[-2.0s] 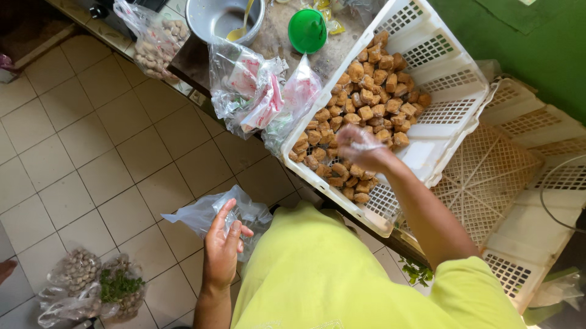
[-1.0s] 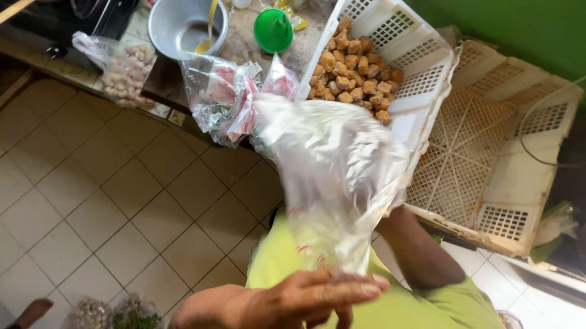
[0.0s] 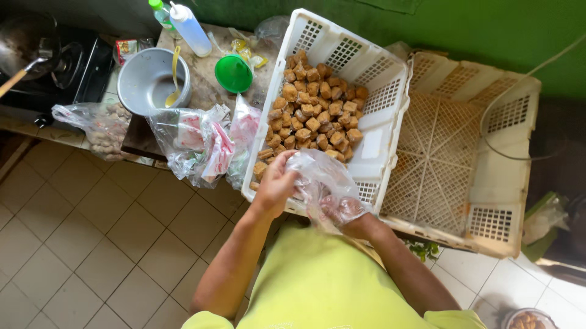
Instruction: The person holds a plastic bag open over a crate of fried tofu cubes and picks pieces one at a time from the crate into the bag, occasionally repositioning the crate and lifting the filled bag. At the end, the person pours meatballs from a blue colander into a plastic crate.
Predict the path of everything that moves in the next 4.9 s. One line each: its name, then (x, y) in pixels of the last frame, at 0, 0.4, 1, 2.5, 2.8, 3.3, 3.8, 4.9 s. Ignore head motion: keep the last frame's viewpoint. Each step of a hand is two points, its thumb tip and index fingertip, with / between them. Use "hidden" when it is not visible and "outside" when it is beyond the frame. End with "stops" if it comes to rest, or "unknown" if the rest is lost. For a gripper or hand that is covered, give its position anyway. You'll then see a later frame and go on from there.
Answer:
left hand: (301, 170)/(298, 150) (285, 183)/(280, 155) (292, 185)/(290, 174) (298, 178)/(290, 164) (297, 176)/(287, 164) (299, 177)/(289, 166) (298, 178)/(288, 166) (301, 179)/(289, 178)
right hand: (324, 208)/(322, 204) (329, 198)/(327, 175) (341, 211)/(343, 203) (369, 130)/(370, 126) (310, 85)/(310, 62) (324, 80)/(325, 79) (320, 98)/(324, 77) (394, 155)/(396, 149)

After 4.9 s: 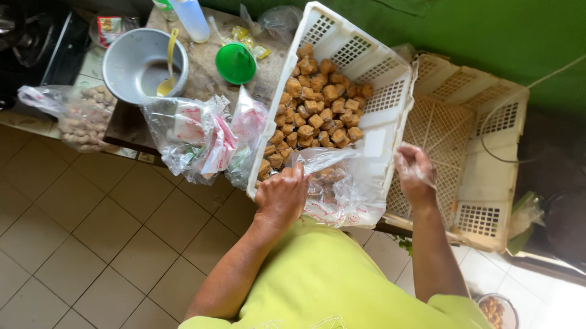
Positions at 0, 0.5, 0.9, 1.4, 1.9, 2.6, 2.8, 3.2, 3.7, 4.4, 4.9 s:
clear plastic bag with red print: (337, 187) (340, 187) (340, 186) (339, 186) (345, 199) (202, 288) (236, 294) (237, 282) (225, 216) (236, 202) (235, 201)
left hand: (309, 177)/(296, 175) (309, 190)/(300, 179) (304, 191)/(296, 185) (304, 189)/(298, 186) (328, 222)/(323, 219) (216, 305)/(211, 310) (247, 295)/(244, 302) (234, 276)/(237, 277) (285, 232)/(277, 230) (308, 185)/(303, 187) (307, 186)/(302, 185)
right hand: (395, 155)/(398, 148) (370, 134)/(373, 129) (325, 98)/(318, 80) (338, 86)/(334, 82) (325, 103)/(322, 91) (367, 136)/(362, 132) (359, 127)/(352, 118) (334, 107)/(332, 104) (308, 107)/(314, 92) (319, 76)/(319, 69) (322, 125)/(321, 111)

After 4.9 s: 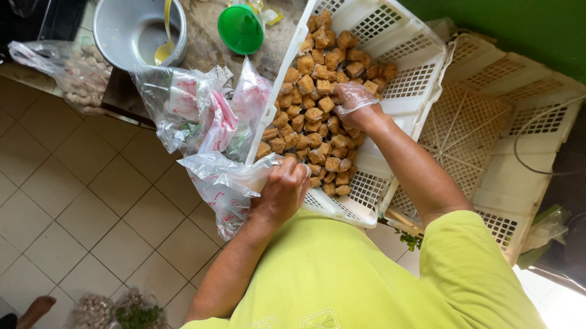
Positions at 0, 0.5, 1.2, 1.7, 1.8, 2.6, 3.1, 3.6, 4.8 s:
right hand: (334, 108)/(335, 92) (348, 91)/(350, 88) (340, 101)/(334, 92) (344, 112)/(337, 101) (341, 115)/(336, 105) (352, 86)/(352, 76) (339, 111)/(334, 107) (373, 117)/(377, 102) (379, 196)/(390, 186)

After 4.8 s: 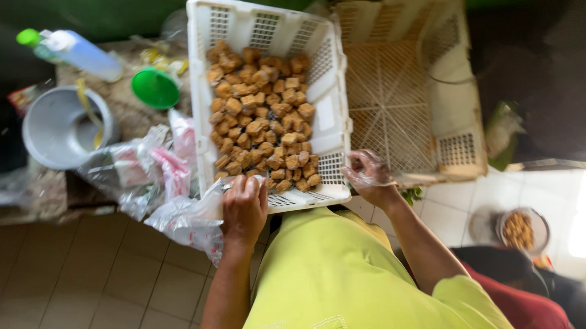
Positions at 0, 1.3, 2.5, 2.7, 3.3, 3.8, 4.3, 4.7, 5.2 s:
clear plastic bag with red print: (190, 224) (239, 254) (226, 253) (226, 258) (272, 225) (293, 173) (286, 169) (288, 163) (291, 159)
handful of fried tofu cubes: hidden hidden hidden (275, 160) (282, 170) (286, 177) (284, 174) (284, 176) (286, 179)
left hand: (265, 183)/(257, 186) (229, 264)/(234, 257) (223, 269)/(209, 258) (226, 277)/(213, 267) (262, 328)/(243, 289) (261, 191)/(233, 169) (261, 184)/(266, 160) (262, 175)/(248, 161) (267, 176)/(254, 157)
right hand: (343, 170)/(349, 157) (334, 176)/(334, 172) (293, 117)/(288, 109) (262, 154)/(255, 159) (274, 205)/(258, 201) (313, 182)/(291, 178) (305, 181)/(277, 168) (285, 126)/(288, 126) (266, 81)/(255, 71)

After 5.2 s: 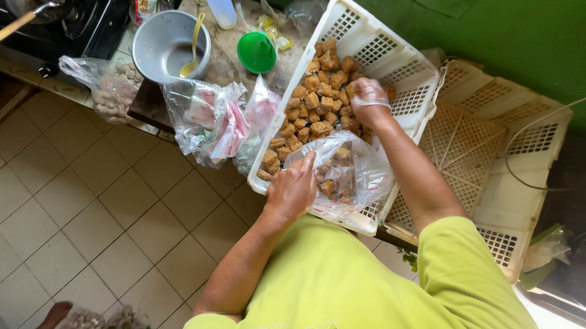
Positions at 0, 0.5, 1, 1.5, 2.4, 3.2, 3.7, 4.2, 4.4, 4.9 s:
fried tofu cube: (353, 90) (341, 175) hidden hidden hidden hidden hidden hidden hidden hidden
left hand: (313, 175)/(309, 152) (320, 182)/(317, 149) (317, 180)/(314, 149) (316, 180)/(313, 156) (307, 182)/(312, 158) (310, 178)/(310, 150) (304, 186)/(309, 151) (311, 183)/(305, 159) (313, 173)/(306, 155) (314, 181)/(306, 163)
right hand: (353, 93)/(349, 80) (341, 176)/(339, 169) (323, 194)/(321, 184) (321, 195)/(322, 189) (339, 121)/(339, 120) (354, 104)/(353, 102) (339, 199)/(340, 173) (347, 215)/(351, 198) (345, 215)/(348, 201) (348, 211)/(349, 203)

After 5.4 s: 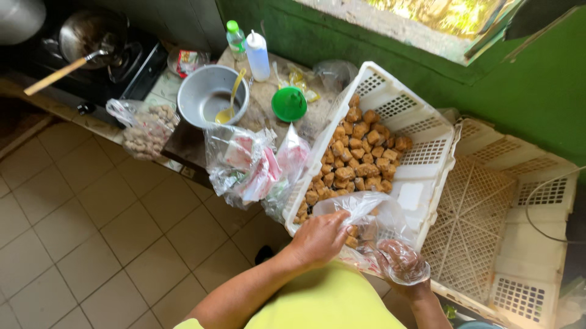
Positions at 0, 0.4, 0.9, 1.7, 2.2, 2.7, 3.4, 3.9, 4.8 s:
fried tofu cube: hidden hidden hidden hidden hidden hidden (341, 149) (386, 175) hidden
left hand: (350, 229)/(347, 215) (345, 231)/(347, 219) (343, 234)/(348, 214) (343, 235)/(342, 203) (335, 221)/(337, 195) (346, 220)/(341, 205) (344, 226)/(339, 206) (343, 214)/(339, 204) (344, 218)/(342, 205)
right hand: (379, 252)/(381, 246) (378, 249)/(382, 243) (381, 246)/(387, 242) (379, 248)/(385, 243) (378, 246)/(383, 241) (375, 247)/(373, 240) (341, 154)/(334, 142) (384, 178)/(379, 163) (314, 157)/(316, 145)

